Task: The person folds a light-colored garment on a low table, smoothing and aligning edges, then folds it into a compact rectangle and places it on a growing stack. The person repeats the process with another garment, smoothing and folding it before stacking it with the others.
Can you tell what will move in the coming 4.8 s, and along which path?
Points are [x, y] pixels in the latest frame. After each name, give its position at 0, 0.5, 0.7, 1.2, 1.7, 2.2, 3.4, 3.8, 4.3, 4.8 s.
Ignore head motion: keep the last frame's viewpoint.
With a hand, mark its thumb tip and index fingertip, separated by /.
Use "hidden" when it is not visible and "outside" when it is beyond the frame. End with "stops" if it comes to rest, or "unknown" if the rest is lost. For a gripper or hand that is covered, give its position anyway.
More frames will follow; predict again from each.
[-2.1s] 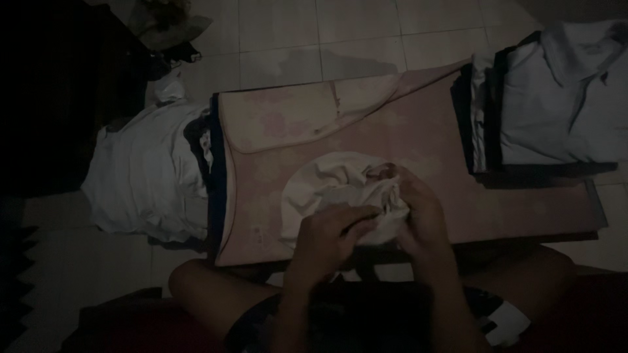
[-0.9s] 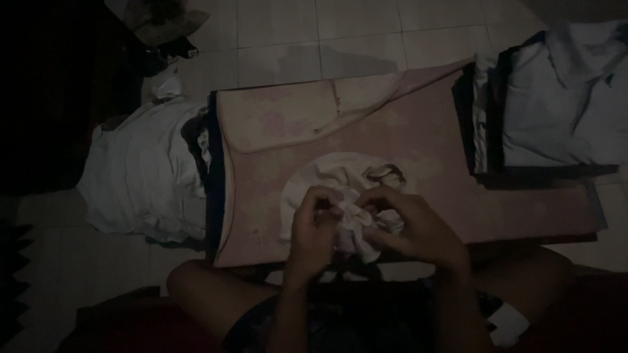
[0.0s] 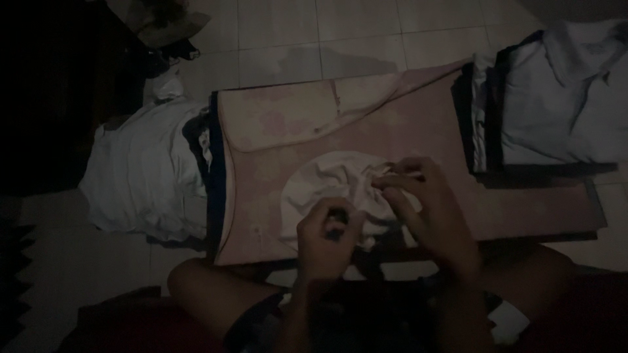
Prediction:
cream-white garment: [343, 196] [346, 197] [347, 199] [344, 199] [345, 198] [350, 201] [351, 200] [368, 192] [351, 194] [368, 189]
left hand: [364, 213]/[359, 209] [375, 220]/[359, 219] [358, 210]/[351, 220] [362, 214]/[357, 220] [351, 208]/[346, 214] [372, 219]/[362, 207] [352, 211]/[337, 211] [360, 254]/[340, 189] [337, 205]/[332, 171] [347, 200]/[357, 202]
right hand: [385, 193]/[380, 179] [378, 201]/[374, 188] [382, 208]/[376, 199] [384, 212]/[373, 198] [371, 218]/[374, 213] [428, 185]/[418, 184] [373, 252]/[368, 205] [411, 195]/[406, 180] [367, 242]/[360, 192] [399, 209]/[402, 173]

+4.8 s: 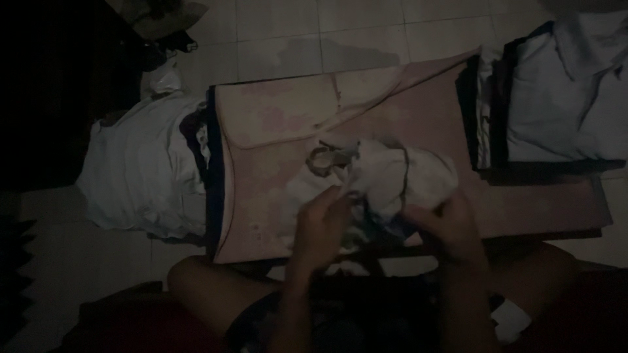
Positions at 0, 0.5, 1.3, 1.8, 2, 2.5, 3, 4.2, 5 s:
cream-white garment: [368, 188] [333, 187] [338, 187] [336, 195] [352, 195] [372, 196] [357, 198] [364, 193] [288, 145]
left hand: [346, 200]/[357, 201] [284, 183]/[289, 164] [362, 198]/[362, 201] [380, 224]/[358, 183] [358, 211]/[360, 196] [288, 191]/[296, 170] [371, 200]/[368, 185] [389, 198]/[383, 186] [222, 163]/[188, 113]
right hand: [400, 209]/[403, 172] [379, 210]/[369, 190] [404, 192]/[428, 128] [390, 202]/[389, 189] [418, 186]/[413, 170] [476, 172]/[466, 158] [429, 198]/[420, 168] [420, 182]/[432, 170] [486, 77]/[481, 87]

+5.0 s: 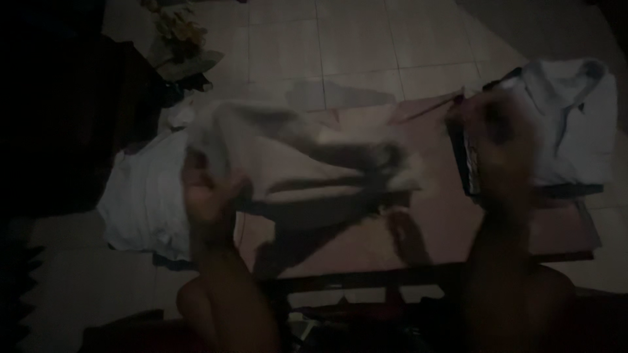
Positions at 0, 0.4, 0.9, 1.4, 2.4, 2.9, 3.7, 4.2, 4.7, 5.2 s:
cream-white garment: [299, 162] [319, 211] [325, 189] [354, 204] [354, 197] [344, 196] [344, 201] [355, 209] [346, 205] [348, 201]
left hand: [242, 175]/[215, 133] [296, 267]/[309, 242] [242, 170]/[223, 146] [366, 203]/[356, 215] [341, 205]/[314, 184] [349, 205]/[341, 198] [352, 227]/[338, 195] [329, 220]/[326, 197] [382, 245]/[361, 218] [366, 238]/[365, 226]
right hand: [466, 105]/[463, 114] [336, 206]/[323, 173] [399, 165]/[389, 175] [408, 187]/[389, 197] [396, 208]/[410, 174] [370, 220]/[373, 198] [369, 225]/[374, 215] [420, 211]/[415, 208] [408, 209]/[402, 211] [417, 208]/[411, 217]

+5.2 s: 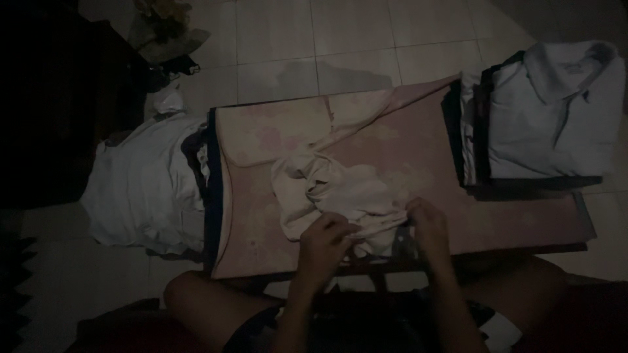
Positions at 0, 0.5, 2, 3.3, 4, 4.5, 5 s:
left hand: [357, 239]/[356, 226] [357, 253]/[357, 249] [330, 213]/[323, 215] [350, 223]/[342, 218] [322, 214]/[322, 214] [345, 220]/[328, 194] [339, 227]/[324, 194]
right hand: [411, 205]/[405, 214] [392, 203]/[402, 205] [391, 218]/[395, 215] [396, 199]/[393, 198] [370, 238]/[372, 229] [384, 216]/[383, 211] [369, 222]/[370, 211]

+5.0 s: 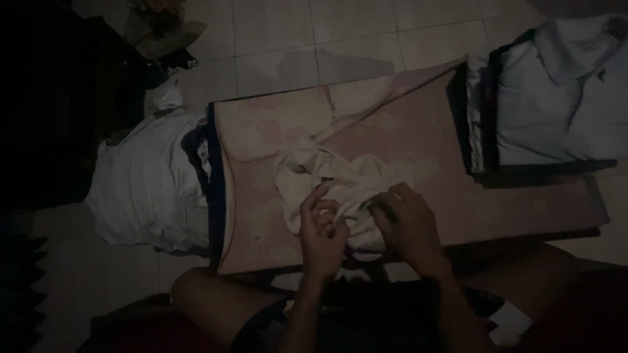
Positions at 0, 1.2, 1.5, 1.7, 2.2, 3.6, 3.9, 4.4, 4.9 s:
cream-white garment: [334, 196] [335, 195] [341, 198] [350, 200] [341, 195] [336, 195] stops
left hand: [342, 219]/[326, 186] [337, 220]/[325, 189] [329, 218]/[320, 193] [326, 219]/[326, 201] [368, 219]/[359, 217] [356, 223]/[348, 204] [353, 226]/[351, 213] [336, 211]/[335, 203] [354, 217]/[355, 229]
right hand: [373, 213]/[374, 202] [359, 212]/[359, 201] [386, 206]/[390, 205] [419, 197]/[419, 192] [394, 204]/[394, 204] [384, 216]/[373, 213] [373, 214]/[372, 202] [376, 216]/[381, 214] [376, 219]/[378, 219]

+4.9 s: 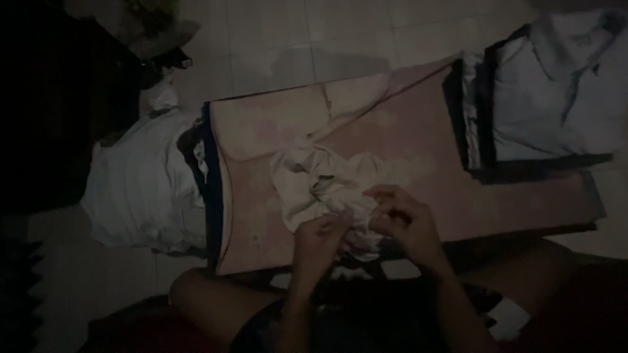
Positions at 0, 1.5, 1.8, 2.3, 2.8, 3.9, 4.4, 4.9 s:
left hand: [350, 218]/[351, 230] [350, 220]/[345, 232] [375, 235]/[361, 217] [388, 261]/[382, 254] [359, 215]/[354, 227] [349, 213]/[342, 200] [352, 218]/[353, 211] [363, 237]/[364, 218]
right hand: [373, 219]/[374, 219] [406, 209]/[406, 206] [389, 202]/[383, 201] [394, 195]/[390, 197] [378, 215]/[384, 208] [416, 208]/[411, 217] [380, 223]/[376, 205] [412, 189]/[410, 181]

